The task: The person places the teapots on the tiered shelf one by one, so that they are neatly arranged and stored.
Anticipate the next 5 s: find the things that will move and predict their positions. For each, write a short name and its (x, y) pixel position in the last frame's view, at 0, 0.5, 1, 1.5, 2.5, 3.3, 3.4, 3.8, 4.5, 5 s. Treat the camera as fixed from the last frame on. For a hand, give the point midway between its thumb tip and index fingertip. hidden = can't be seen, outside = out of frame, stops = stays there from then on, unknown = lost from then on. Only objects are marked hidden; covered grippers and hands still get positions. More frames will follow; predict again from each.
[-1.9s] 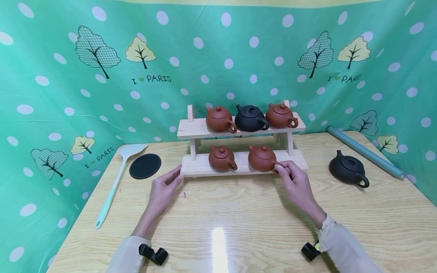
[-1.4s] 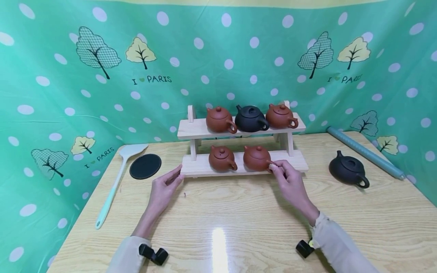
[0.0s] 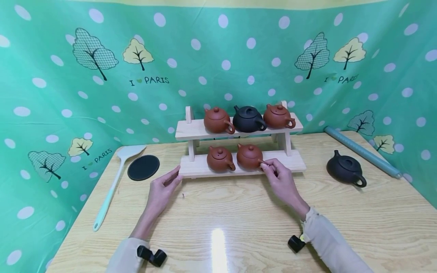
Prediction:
right hand: (260, 168) (261, 167) (269, 167) (285, 168) (324, 171) (351, 175) (354, 176) (362, 177) (367, 179) (367, 180)

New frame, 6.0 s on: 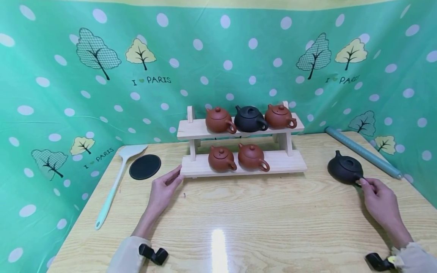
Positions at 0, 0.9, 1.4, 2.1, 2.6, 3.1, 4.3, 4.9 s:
black clay teapot: (345, 168) (347, 171) (342, 168) (333, 165) (327, 164) (318, 164) (297, 163) (289, 160)
right hand: (364, 182) (366, 184) (362, 183) (353, 180) (347, 180) (338, 180) (314, 176) (307, 173)

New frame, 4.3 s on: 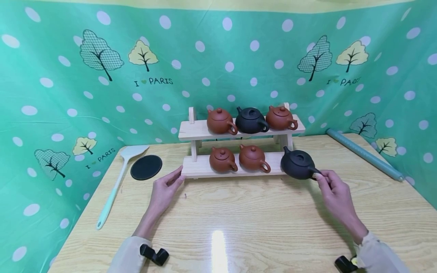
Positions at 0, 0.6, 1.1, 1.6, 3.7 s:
black clay teapot: (298, 164) (290, 161) (284, 160) (281, 159) hidden
right hand: (315, 177) (308, 174) (301, 172) (298, 171) unknown

